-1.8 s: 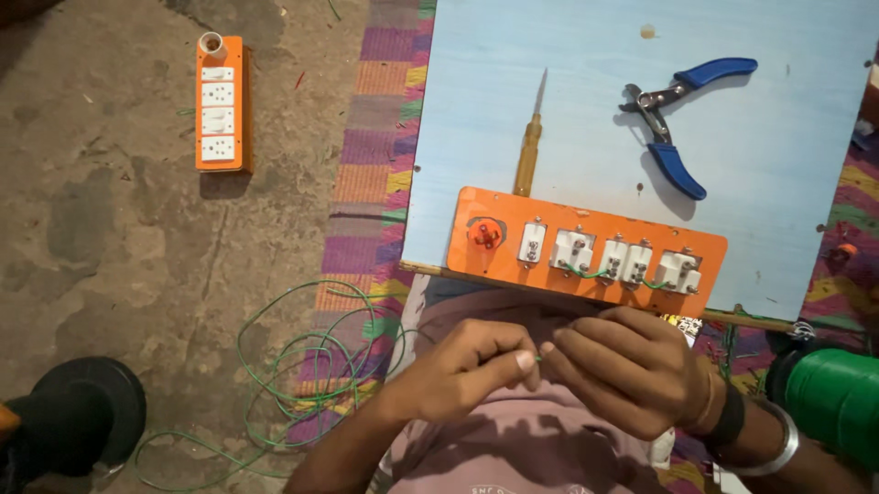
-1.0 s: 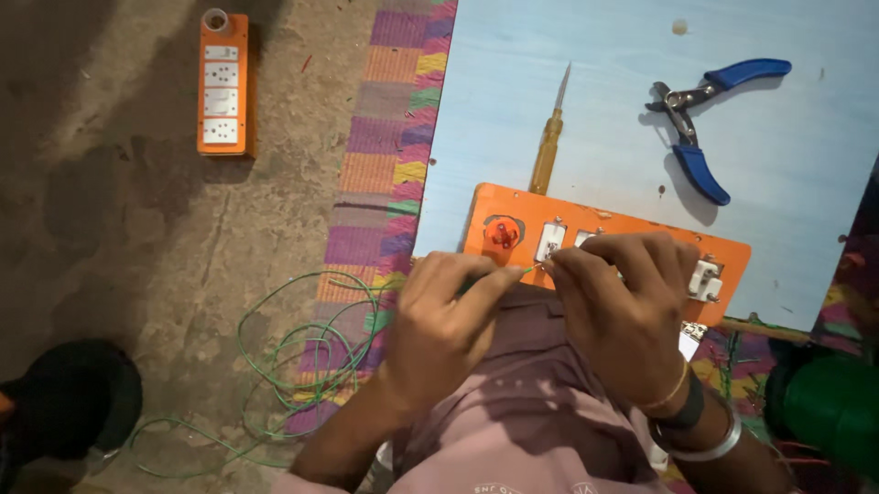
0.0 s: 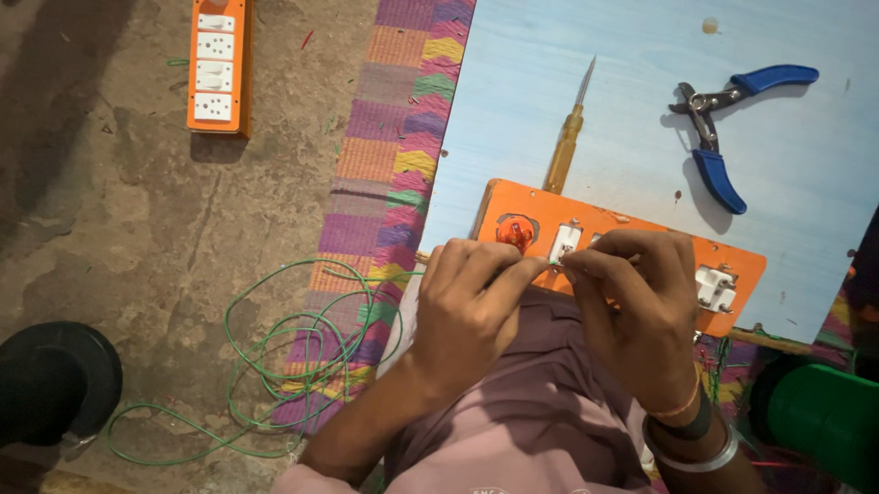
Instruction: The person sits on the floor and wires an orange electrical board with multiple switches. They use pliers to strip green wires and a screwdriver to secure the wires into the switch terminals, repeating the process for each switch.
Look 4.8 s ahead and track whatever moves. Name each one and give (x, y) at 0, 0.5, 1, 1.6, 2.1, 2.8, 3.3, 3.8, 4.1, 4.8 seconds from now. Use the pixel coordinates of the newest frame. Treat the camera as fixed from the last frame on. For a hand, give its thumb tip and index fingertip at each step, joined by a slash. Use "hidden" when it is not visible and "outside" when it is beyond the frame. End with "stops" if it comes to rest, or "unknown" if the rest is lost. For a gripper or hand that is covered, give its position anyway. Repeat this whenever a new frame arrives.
yellow-handled screwdriver: (573, 128) (573, 128) (573, 128) (573, 128) (573, 128) (626, 282) (620, 284) (610, 281) (600, 282) (589, 280)
long coiled green wire: (309, 340) (308, 340) (362, 292) (355, 308) (321, 335) (317, 345) (315, 345) stops
left hand: (514, 283)/(539, 257) (517, 278)/(541, 255) (485, 268)/(480, 265) (488, 271)/(481, 267) (535, 270)/(529, 256) (553, 272)/(550, 256) stops
right hand: (571, 266)/(572, 257) (566, 265)/(579, 260) (516, 260)/(551, 275) (528, 270)/(542, 273) (611, 157)/(592, 150) (649, 305)/(684, 281) (637, 298)/(665, 286) (598, 316)/(609, 284) (578, 291)/(612, 260) (579, 301)/(613, 274)

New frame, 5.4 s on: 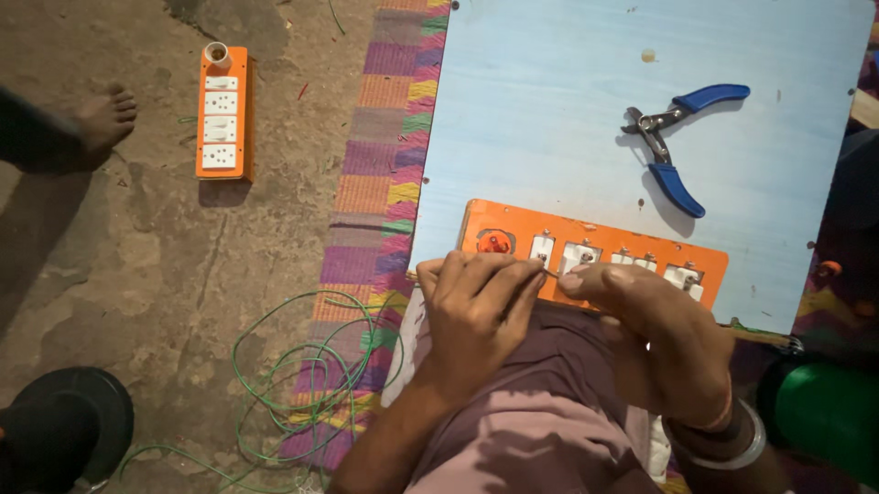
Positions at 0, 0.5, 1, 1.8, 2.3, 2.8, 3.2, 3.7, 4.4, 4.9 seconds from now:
yellow-handled screwdriver: (574, 284) (572, 282) (570, 281) hidden hidden (665, 216) (571, 195) stops
blue-handled wire stripper pliers: (661, 132) (661, 132) (661, 132) (661, 132) (661, 132) (661, 132) (661, 132) (763, 103) (514, 305) (562, 361)
long coiled green wire: (313, 370) (313, 374) (312, 375) (308, 373) (314, 371) (317, 371) (314, 374) (296, 379) (295, 369) (307, 360)
left hand: (541, 279)/(537, 264) (541, 278)/(536, 263) (543, 278)/(539, 263) (538, 279)/(537, 262) (527, 287)/(520, 269) (505, 298)/(486, 269) (471, 308)/(462, 292) (452, 311)/(455, 292) (468, 246)/(464, 237) (471, 273)/(435, 261)
right hand: (605, 306)/(616, 266) (558, 297)/(561, 274) (594, 295)/(584, 269) (574, 286)/(568, 271) (584, 311)/(575, 327) (739, 174)/(683, 182) (655, 204)/(670, 117) (730, 151)/(745, 92) (542, 303)/(455, 298) (574, 414)/(518, 337)

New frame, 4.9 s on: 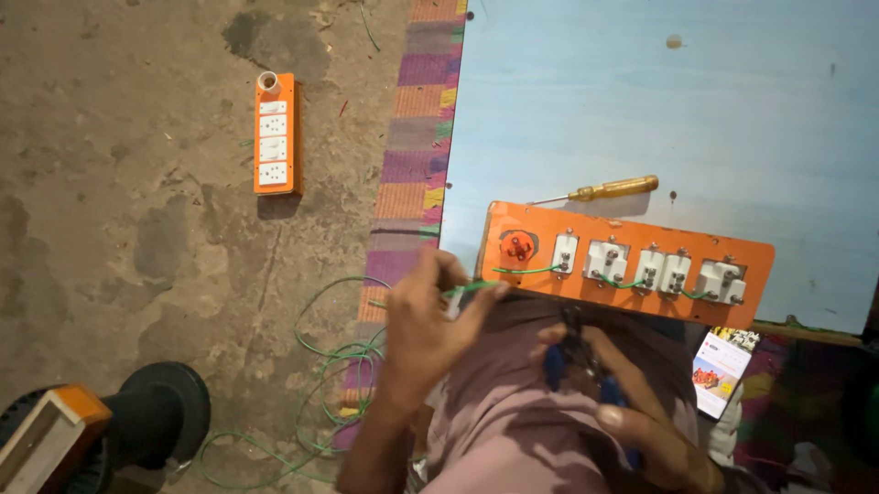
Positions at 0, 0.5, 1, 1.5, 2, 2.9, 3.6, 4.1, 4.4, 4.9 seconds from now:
blue-handled wire stripper pliers: (584, 360) (612, 321) (614, 305) (611, 299) (613, 302) (615, 373) (611, 365) (623, 373) (629, 381) (723, 425)
long coiled green wire: (346, 357) (359, 360) (363, 357) (360, 357) (360, 355) (358, 355) (360, 356) (363, 352) (366, 350) (370, 350)
short green wire piece: (526, 270) (552, 272) (576, 270) (578, 270) (586, 266) (560, 274) stops
left hand: (499, 274)/(464, 263) (552, 278)/(538, 266) (570, 280)/(573, 258) (573, 276)/(571, 263) (578, 274)/(578, 262) (543, 330)/(532, 329) (566, 357)/(564, 337) (570, 354)/(574, 340) (562, 362)/(582, 346) (602, 368)/(533, 374)
right hand: (608, 416)/(552, 337) (589, 377)/(613, 284) (601, 362)/(617, 270) (607, 359)/(615, 274) (604, 346)/(629, 291) (598, 429)/(594, 327) (615, 429)/(594, 328) (627, 430)/(607, 335) (619, 430)/(613, 340) (660, 421)/(675, 348)

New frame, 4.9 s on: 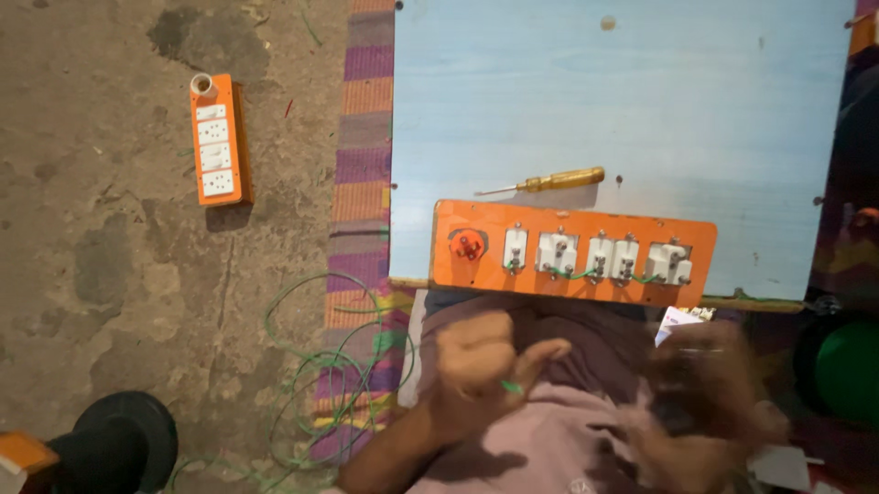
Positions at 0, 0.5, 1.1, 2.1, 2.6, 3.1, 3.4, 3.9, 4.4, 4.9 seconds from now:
yellow-handled screwdriver: (544, 182) (544, 182) (531, 197) (554, 238) (537, 232) (523, 240) (500, 244) stops
blue-handled wire stripper pliers: (676, 409) (606, 95) (585, 110) stops
long coiled green wire: (330, 364) (329, 366) (319, 366) (306, 365) (293, 370) stops
short green wire piece: (512, 269) (514, 265) (494, 274) (499, 267) stops
left hand: (565, 357)/(499, 370) (508, 271)/(503, 259) (484, 276)/(481, 274) (496, 267)/(486, 253) (501, 262)/(488, 249) (497, 260)/(487, 250) stops
right hand: (623, 404)/(632, 331) (594, 151)/(588, 71) (533, 203)/(538, 184) (540, 238)/(559, 188) (530, 227)/(546, 181) (522, 235)/(534, 181) (508, 263)/(517, 219) (512, 240)/(511, 217) (522, 238)/(532, 202) (514, 228)/(530, 196)

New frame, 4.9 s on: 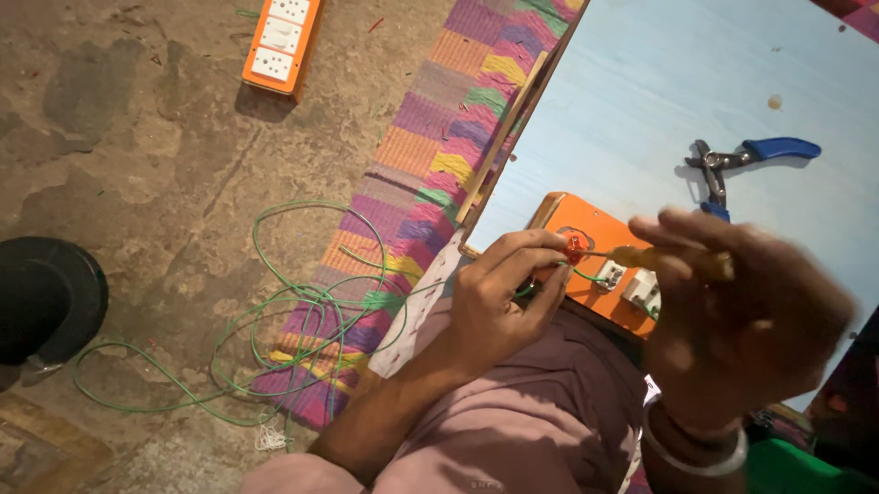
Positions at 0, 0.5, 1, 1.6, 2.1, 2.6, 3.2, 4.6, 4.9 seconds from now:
yellow-handled screwdriver: (646, 259) (632, 265) (631, 260) hidden hidden hidden hidden hidden (609, 326)
long coiled green wire: (305, 299) (305, 299) (303, 301) (306, 303) (319, 301) (336, 301) stops
short green wire piece: (582, 274) (584, 274) (584, 276) (587, 274) (573, 271) (563, 281) (564, 275) (561, 269) (586, 283)
left hand: (564, 266)/(559, 255) (566, 268)/(561, 256) (566, 267)/(562, 256) (567, 268)/(564, 256) (557, 273)/(555, 263) (542, 265)/(540, 263) (522, 260)/(523, 256) (525, 263)/(530, 255) (540, 268)/(535, 248)
right hand: (659, 253)/(703, 230) (628, 265)/(662, 232) (638, 251)/(671, 218) (705, 269)/(745, 242) (576, 286)/(580, 272) (550, 288)/(569, 286) (545, 284)/(565, 286) (551, 281)/(567, 277) (592, 321)/(608, 287)

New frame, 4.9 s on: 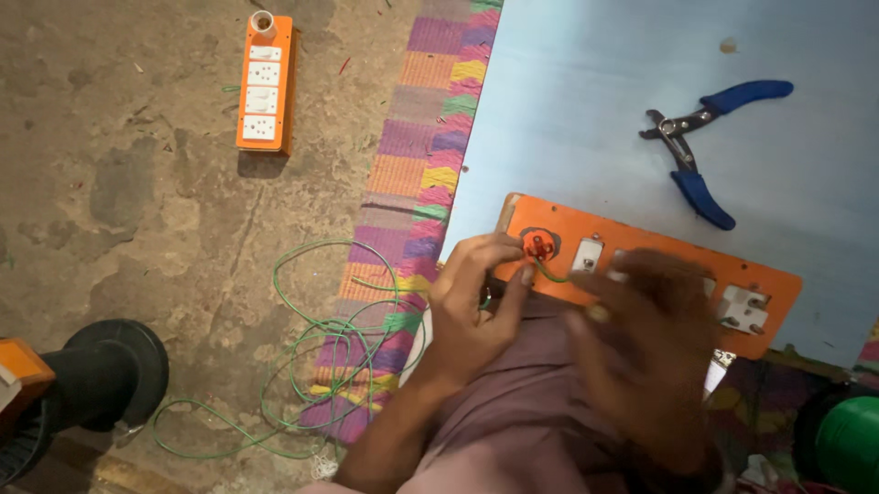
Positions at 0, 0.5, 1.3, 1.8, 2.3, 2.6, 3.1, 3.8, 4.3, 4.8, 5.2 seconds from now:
yellow-handled screwdriver: (599, 313) (613, 269) (597, 260) (562, 264) (583, 265) (583, 254) (594, 251) (597, 254) hidden hidden hidden
long coiled green wire: (338, 336) (327, 332) (323, 333) (322, 334) (317, 338) (317, 340) (315, 339) (315, 339) (345, 349) (368, 272) (365, 277)
left hand: (526, 266)/(516, 248) (538, 261)/(535, 237) (541, 258)/(540, 237) (542, 255)/(540, 233) (544, 252)/(539, 230) (545, 254)/(542, 232) (544, 253)/(541, 232) (544, 250)/(540, 231) (525, 257)/(525, 234) (496, 272)/(493, 247) (484, 260)/(483, 240)
right hand: (583, 311)/(589, 275) (615, 259)/(646, 236) (585, 259)/(633, 231) (566, 289)/(581, 249) (572, 268)/(594, 228) (583, 262)/(624, 186) (585, 249)/(620, 183) (567, 255)/(616, 183) (544, 255)/(559, 196) (492, 290)/(483, 247) (500, 272)/(512, 241)

